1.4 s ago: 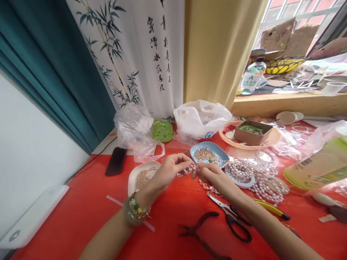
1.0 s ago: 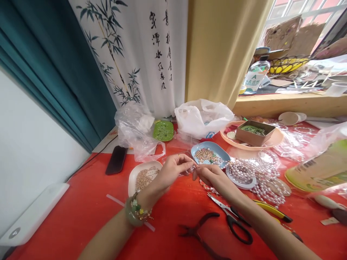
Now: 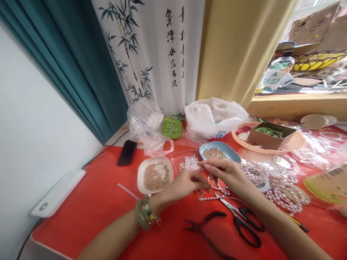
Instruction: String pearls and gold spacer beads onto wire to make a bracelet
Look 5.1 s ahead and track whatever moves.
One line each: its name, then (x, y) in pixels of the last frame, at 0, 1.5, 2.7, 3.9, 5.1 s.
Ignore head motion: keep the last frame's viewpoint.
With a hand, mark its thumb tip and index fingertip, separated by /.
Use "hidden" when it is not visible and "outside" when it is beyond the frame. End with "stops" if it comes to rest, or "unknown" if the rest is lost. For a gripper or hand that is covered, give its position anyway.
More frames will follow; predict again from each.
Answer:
wire strand strung with pearls: (209, 196) (204, 213) (207, 214) (205, 198) (206, 194)
left hand: (210, 186)/(212, 190) (188, 169)/(185, 168) (194, 176)/(191, 175) (183, 165)/(185, 166) (197, 166)/(194, 163)
right hand: (205, 166)/(199, 167) (192, 180)/(197, 185) (196, 181)/(199, 186) (205, 165)/(205, 174) (204, 173)/(207, 180)

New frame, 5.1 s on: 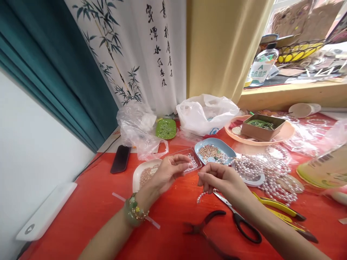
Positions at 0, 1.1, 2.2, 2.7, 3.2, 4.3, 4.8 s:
wire strand strung with pearls: (202, 196) (201, 198) (201, 197) (195, 196) (198, 186) (200, 200) (200, 200)
white pearl bead: (189, 164) (192, 169) (193, 174) hidden hidden hidden hidden
left hand: (191, 167)/(189, 163) (194, 170)/(192, 168) (194, 174)/(193, 174) (183, 172)/(186, 170) (162, 182)/(162, 180) (186, 175)/(184, 172) (188, 179)/(187, 176)
right hand: (199, 174)/(202, 181) (199, 181)/(201, 183) (195, 176)/(194, 179) (191, 181)/(193, 187) (202, 160)/(204, 165) (195, 187)/(198, 193) (197, 188)/(198, 194)

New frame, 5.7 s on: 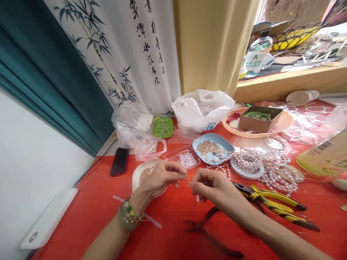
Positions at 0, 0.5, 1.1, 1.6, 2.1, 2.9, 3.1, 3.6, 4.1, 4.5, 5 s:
wire strand strung with pearls: (197, 198) (198, 194) (202, 184) (204, 180) (201, 186) (199, 180) (199, 180) (193, 186) (199, 192) stops
white pearl bead: hidden hidden hidden hidden (182, 153) (186, 158) (186, 157) (189, 161) (190, 164) (191, 165) (193, 168)
left hand: (186, 178)/(185, 175) (184, 172)/(185, 164) (181, 159)/(186, 160) (181, 162)/(184, 162) (182, 155)/(183, 155) (186, 159)/(185, 158) (186, 158)/(185, 157) (189, 163)/(188, 160) (191, 167)/(189, 163) (192, 168)/(189, 164) (194, 170)/(192, 166)
right hand: (195, 187)/(195, 192) (190, 178)/(192, 185) (200, 156)/(202, 163) (200, 159)/(200, 160) (203, 155)/(201, 160) (209, 160)/(203, 163) (208, 162)/(204, 167) (193, 172)/(195, 179) (196, 172)/(195, 180) (198, 174)/(197, 181) (199, 176)/(198, 181)

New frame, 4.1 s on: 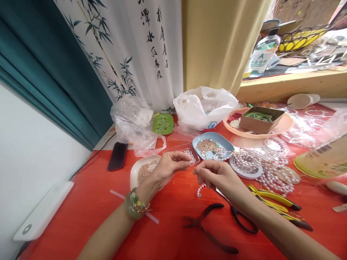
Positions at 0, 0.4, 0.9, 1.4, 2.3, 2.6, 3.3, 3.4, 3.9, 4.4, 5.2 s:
wire strand strung with pearls: (200, 190) (200, 189) (200, 189) (199, 188) (194, 187) (194, 187) (201, 176) (202, 176) (203, 177) (196, 192) (196, 191)
gold spacer bead: hidden hidden hidden hidden hidden hidden hidden hidden (172, 157) (184, 162) (187, 166)
left hand: (192, 165)/(190, 161) (193, 166)/(190, 161) (194, 168)/(192, 164) (193, 165)/(191, 165) (192, 167)/(189, 167) (165, 162)/(167, 164) (158, 172)/(159, 173) (158, 170)/(158, 172) (172, 159)/(171, 158) (187, 163)/(183, 163) (188, 164)/(188, 164)
right hand: (197, 170)/(196, 178) (199, 172)/(197, 179) (200, 174)/(198, 179) (194, 166)/(197, 177) (190, 173)/(192, 178) (191, 171)/(194, 177) (204, 152)/(204, 157) (205, 151)/(205, 156) (206, 151)/(205, 155) (193, 178)/(197, 187) (191, 174)/(191, 180)

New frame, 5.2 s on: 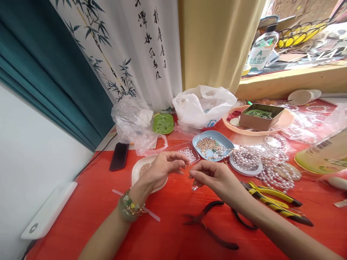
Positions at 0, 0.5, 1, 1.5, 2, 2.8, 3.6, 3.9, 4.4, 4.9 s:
wire strand strung with pearls: (195, 188) hidden hidden hidden hidden hidden (188, 175) (189, 175) (191, 178) (192, 178)
small decorative bead: hidden hidden hidden hidden hidden (191, 137) (185, 147) (186, 150) (188, 153) (189, 154)
left hand: (186, 162)/(187, 162) (197, 150)/(199, 149) (201, 145)/(206, 148) (204, 147)/(209, 150) (206, 146)/(207, 150) (192, 138)/(190, 137) (185, 148)/(184, 152) (187, 151)/(186, 153) (190, 154)/(188, 156) (190, 156)/(188, 155)
right hand: (190, 172)/(190, 178) (186, 184)/(184, 189) (188, 179)/(187, 183) (187, 180)/(186, 184) (187, 180)/(185, 185) (188, 176)/(188, 182) (185, 163)/(187, 170) (188, 161)/(191, 170) stops

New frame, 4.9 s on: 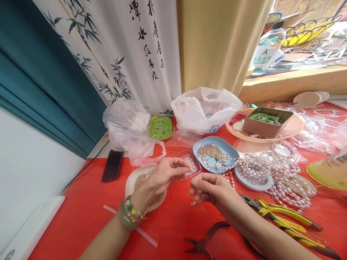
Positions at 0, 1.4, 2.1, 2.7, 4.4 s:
wire strand strung with pearls: (194, 202) (206, 204) (192, 222) (188, 205) (197, 214)
small decorative bead: (189, 169) (199, 182) (206, 195) hidden hidden
left hand: (191, 172)/(188, 170) (200, 183)/(206, 189) (202, 199)/(205, 194) (179, 171)/(182, 168) unknown
right hand: (191, 180)/(194, 189) (211, 168)/(211, 177) (228, 170)/(229, 180) (216, 179)/(222, 190) (202, 186)/(207, 195)

